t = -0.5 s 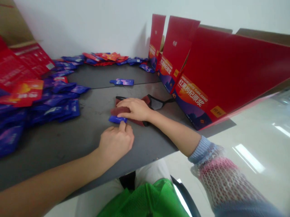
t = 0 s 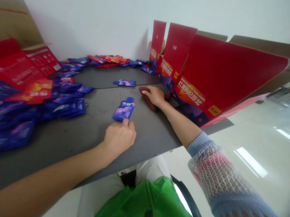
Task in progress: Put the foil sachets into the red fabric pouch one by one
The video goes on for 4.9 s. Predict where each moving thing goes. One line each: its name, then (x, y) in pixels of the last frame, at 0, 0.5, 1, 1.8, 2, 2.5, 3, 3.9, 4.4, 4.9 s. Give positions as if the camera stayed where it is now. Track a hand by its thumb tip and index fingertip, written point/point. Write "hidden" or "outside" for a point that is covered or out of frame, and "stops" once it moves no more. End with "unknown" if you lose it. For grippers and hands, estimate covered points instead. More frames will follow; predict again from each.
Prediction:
dark red fabric pouch with black straps: (151, 100) (132, 117) (135, 109) (130, 115) (131, 111) (140, 104) (141, 102) (129, 109) (139, 100) (130, 112)
blue foil sachet: (125, 110) (126, 104) (121, 114) (122, 111) (119, 116) (127, 110) (115, 104) (120, 115) (122, 110) (126, 102)
left hand: (132, 128)/(128, 129) (132, 128)/(128, 129) (133, 127)/(128, 128) (131, 129)/(129, 127) (131, 130)/(130, 126) (129, 116)/(126, 110) (108, 101)/(109, 100) (115, 116)/(123, 108) (119, 111)/(123, 107) (118, 109)/(122, 106)
right hand: (142, 93)/(144, 93) (121, 120)/(115, 113) (120, 109)/(124, 101) (120, 122)/(115, 115) (120, 117)/(118, 109) (128, 101)/(132, 96) (131, 95)/(132, 90) (117, 112)/(117, 107) (126, 100)/(130, 97) (122, 109)/(118, 104)

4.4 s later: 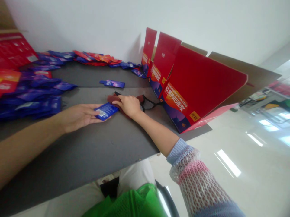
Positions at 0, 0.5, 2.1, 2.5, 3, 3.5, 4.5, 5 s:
dark red fabric pouch with black straps: (126, 102) (114, 114) (115, 122) (135, 117) (117, 114) (135, 109) (113, 120) (135, 111)
blue foil sachet: (106, 111) (112, 103) hidden (110, 112) (111, 112) (111, 112) (111, 108) (114, 112)
right hand: (112, 101)/(117, 98) (105, 111)/(101, 105) (102, 130)/(99, 126) (122, 115)/(125, 116) (103, 119)/(99, 110) (117, 105)/(125, 104) (104, 128)/(100, 119) (123, 105)/(129, 103)

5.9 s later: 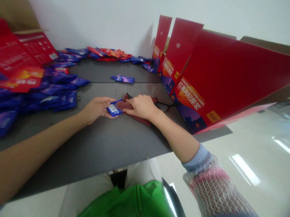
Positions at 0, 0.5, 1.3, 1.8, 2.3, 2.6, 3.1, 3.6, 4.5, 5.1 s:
dark red fabric pouch with black straps: (136, 110) (137, 103) (138, 102) (129, 104) (131, 113) (145, 104) (126, 111) (137, 101) (140, 100) (139, 99)
blue foil sachet: (116, 108) (121, 108) (118, 108) (116, 110) (121, 104) (119, 104) (116, 111) (121, 106) (118, 107) (86, 79)
left hand: (115, 105)/(118, 103) (115, 105)/(118, 104) (111, 105)/(117, 104) (111, 105)/(117, 103) (114, 105)/(116, 106) (113, 104)/(115, 104) (114, 103)/(113, 106) (115, 103)/(116, 105) (120, 111)/(117, 105) (65, 84)/(68, 73)
right hand: (123, 110)/(129, 104) (129, 94)/(132, 91) (128, 102)/(127, 98) (126, 101)/(116, 91) (134, 115)/(115, 122) (144, 106)/(130, 104) (123, 109)/(107, 98) (126, 104)/(124, 100) (129, 102)/(127, 98) (130, 103)/(127, 99)

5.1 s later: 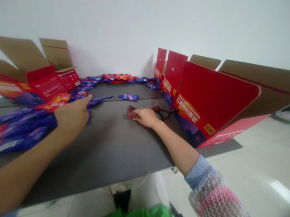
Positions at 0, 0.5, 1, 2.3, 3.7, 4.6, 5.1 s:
dark red fabric pouch with black straps: (142, 114) (143, 114) (142, 114) (144, 116) (139, 118) (137, 120) (131, 125)
blue foil sachet: (100, 100) (92, 102) (92, 102) hidden hidden hidden hidden
blue foil sachet: (129, 97) (129, 97) (129, 97) (134, 98) (129, 125) (129, 124) (133, 115)
left hand: (85, 105)/(88, 97) (72, 108)/(73, 109) (77, 111)/(78, 114) (133, 99)/(134, 97) (123, 122)/(129, 118) (121, 124)/(128, 113) (119, 122)/(123, 105)
right hand: (134, 118)/(132, 114) (134, 118)/(132, 114) (135, 118)/(132, 113) (140, 116)/(136, 115) (130, 119)/(129, 113) (130, 121)/(126, 117) (123, 130)/(123, 126)

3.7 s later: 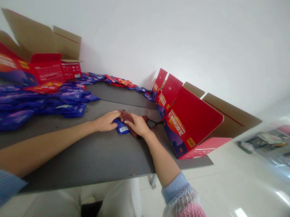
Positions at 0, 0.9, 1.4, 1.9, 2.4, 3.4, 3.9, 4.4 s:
dark red fabric pouch with black straps: (133, 122) (131, 123) (124, 127) (133, 122) (142, 118) (142, 119) (134, 121) (145, 117)
blue foil sachet: (122, 127) (122, 126) (127, 119) (124, 128) (127, 124) (128, 122) (132, 114) (128, 119)
left hand: (116, 122)/(124, 121) (114, 124)/(123, 115) (112, 122)/(120, 107) (115, 117)/(119, 111) (121, 130)/(121, 104) (123, 129)/(125, 119) (110, 122)/(121, 122) (107, 124)/(122, 121)
right hand: (125, 122)/(124, 115) (124, 123)/(121, 118) (117, 130)/(116, 126) (126, 122)/(127, 118) (135, 116)/(136, 110) (135, 115)/(136, 113) (133, 122)/(125, 121) (142, 118)/(136, 114)

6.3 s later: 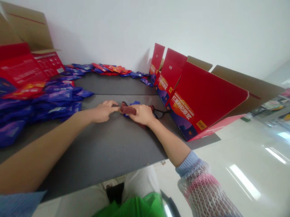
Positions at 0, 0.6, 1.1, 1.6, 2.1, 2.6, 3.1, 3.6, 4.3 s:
dark red fabric pouch with black straps: (135, 113) (146, 108) (133, 113) (147, 107) (146, 104) (128, 113) (136, 108) (143, 109) (126, 115)
blue foil sachet: (133, 107) (133, 111) (134, 106) (132, 111) (133, 106) (131, 106) (123, 112) (123, 107) (129, 109)
left hand: (107, 118)/(122, 112) (104, 118)/(124, 113) (104, 120)/(121, 114) (120, 113)/(124, 107) (127, 111)/(128, 106) (122, 110)/(125, 109) (121, 111)/(126, 108) (119, 111)/(126, 109) (119, 114)/(125, 111)
right hand: (129, 114)/(127, 110) (139, 104)/(139, 101) (129, 115)/(124, 112) (139, 106)/(141, 105) (141, 99)/(143, 96) (123, 119)/(114, 109) (135, 111)/(125, 109) (143, 107)/(134, 97) (125, 121)/(116, 112)

